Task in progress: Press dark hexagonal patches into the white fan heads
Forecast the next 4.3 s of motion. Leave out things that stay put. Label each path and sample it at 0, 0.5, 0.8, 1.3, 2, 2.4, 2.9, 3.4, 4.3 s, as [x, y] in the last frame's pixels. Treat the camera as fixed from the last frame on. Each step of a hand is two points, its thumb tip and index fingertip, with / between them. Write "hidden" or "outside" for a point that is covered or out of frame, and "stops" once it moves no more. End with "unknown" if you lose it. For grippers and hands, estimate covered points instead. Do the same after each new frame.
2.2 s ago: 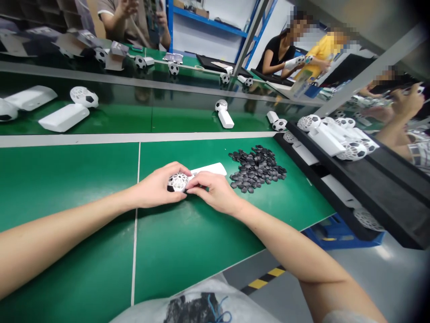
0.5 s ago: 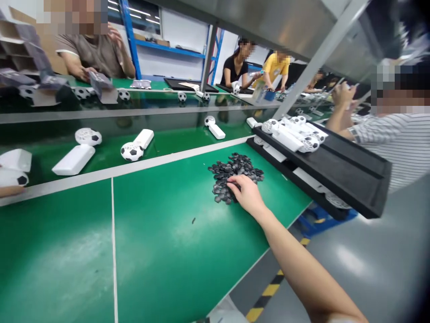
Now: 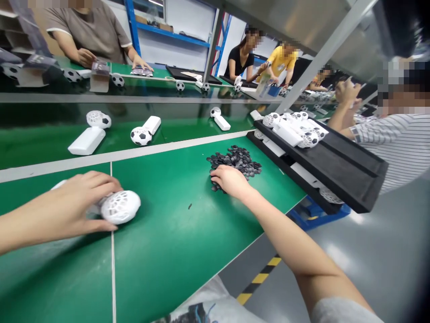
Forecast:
white soccer-ball handheld fan: [111, 204] [164, 194] [163, 194] [164, 193] [170, 198] [165, 199] [162, 198] [162, 197] [171, 190]
dark hexagonal patch: hidden [196, 185] [169, 201] [170, 200] [173, 206] [165, 205] [163, 207] [162, 207] hidden
dark hexagonal patch: hidden hidden hidden hidden [216, 188] [194, 201] [175, 207] [177, 206] [169, 207]
left hand: [124, 221]/[123, 198] [173, 204]/[173, 174] [176, 209]/[175, 174] [177, 204]/[175, 178] [170, 206]/[178, 183] [158, 201]/[180, 181] [186, 215]/[180, 184] [183, 212]/[180, 185] [182, 217]/[181, 187]
right hand: [212, 178]/[212, 179] [200, 183]/[196, 185] [172, 201]/[170, 204] [172, 202]/[170, 180] [216, 191]/[216, 190] [197, 199]/[196, 202] [180, 206]/[174, 208] [179, 206]/[183, 201] [207, 199]/[205, 196]

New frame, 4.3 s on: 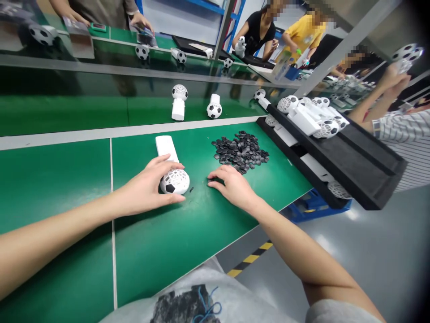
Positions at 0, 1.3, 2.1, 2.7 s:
white soccer-ball handheld fan: [172, 170] [159, 170] [162, 174] [133, 177]
dark hexagonal patch: [170, 188] [160, 187] hidden hidden
dark hexagonal patch: [209, 181] [174, 187] [152, 186] [144, 189]
left hand: [183, 199]/[183, 169] [179, 192]/[182, 173] [161, 189]/[168, 167] [152, 193]/[165, 172]
right hand: [209, 184]/[208, 180] [173, 190]/[179, 178] [217, 185]/[217, 188] [166, 186]/[165, 188]

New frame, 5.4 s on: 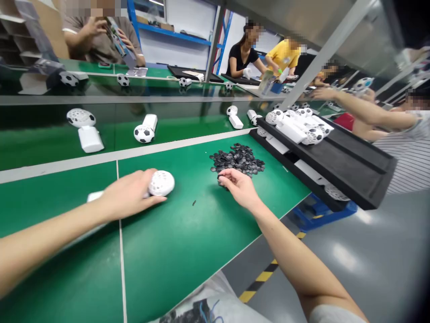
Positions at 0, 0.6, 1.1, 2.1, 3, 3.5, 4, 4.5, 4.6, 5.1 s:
dark hexagonal patch: [219, 177] [178, 198] [177, 197] [171, 198] [169, 198] [162, 198] hidden hidden hidden hidden
dark hexagonal patch: hidden hidden hidden [206, 178] [184, 197] [177, 200] [172, 201] [160, 202] [160, 202] hidden
right hand: [219, 178]/[218, 176] [181, 198]/[181, 199] [181, 194]/[182, 176] [207, 178]/[206, 179] [187, 195]/[189, 196] [213, 178]/[215, 178] [223, 185]/[221, 183] [196, 195]/[191, 196] [193, 196]/[187, 196] [189, 195]/[187, 196]

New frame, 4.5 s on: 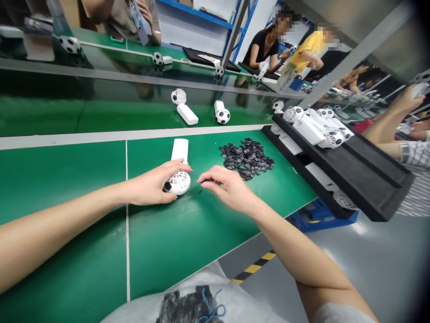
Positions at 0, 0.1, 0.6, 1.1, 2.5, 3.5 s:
left hand: [174, 193]/[191, 172] [174, 193]/[191, 172] [186, 195]/[191, 173] [187, 190]/[192, 176] [169, 193]/[187, 172] [177, 190]/[182, 178]
right hand: [205, 184]/[200, 184] [202, 184]/[195, 184] [198, 183]/[195, 184] [183, 186]/[190, 185] [225, 171]/[218, 171] [178, 189]/[182, 187]

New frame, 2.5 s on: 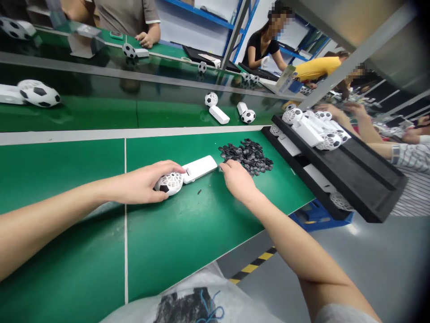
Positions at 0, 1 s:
left hand: [169, 192]/[187, 171] [177, 189]/[182, 177]
right hand: [225, 171]/[218, 171] [177, 188]/[182, 187]

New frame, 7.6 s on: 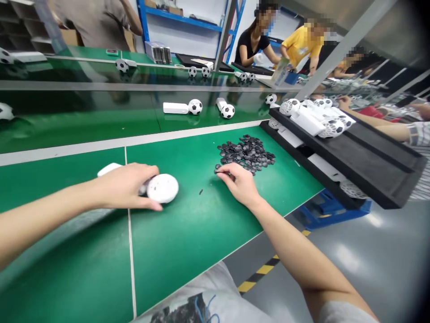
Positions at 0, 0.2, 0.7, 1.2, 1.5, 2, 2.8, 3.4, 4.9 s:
white soccer-ball handheld fan: [153, 186] [178, 187] [182, 186] [185, 186] [183, 187] [179, 182] [180, 183] [175, 176] [175, 175]
dark hexagonal patch: [216, 171] [207, 183] [187, 196] [189, 197] [187, 197] [180, 192] [178, 192] hidden hidden
dark hexagonal patch: hidden hidden hidden hidden hidden [211, 183] [195, 193] [167, 194] [168, 192]
left hand: [162, 206]/[161, 181] [189, 202]/[185, 169] [193, 203]/[194, 172] [191, 200]/[194, 173] [189, 200]/[188, 174] [174, 187]/[193, 171] [197, 198]/[196, 177] [178, 202]/[189, 176] [188, 198]/[190, 177]
right hand: [220, 174]/[217, 174] [210, 184]/[208, 184] [188, 199]/[193, 194] [188, 200]/[190, 175] [218, 178]/[216, 176] [214, 183]/[209, 182] [198, 190]/[198, 178] [217, 171]/[214, 173] [185, 192]/[189, 190]

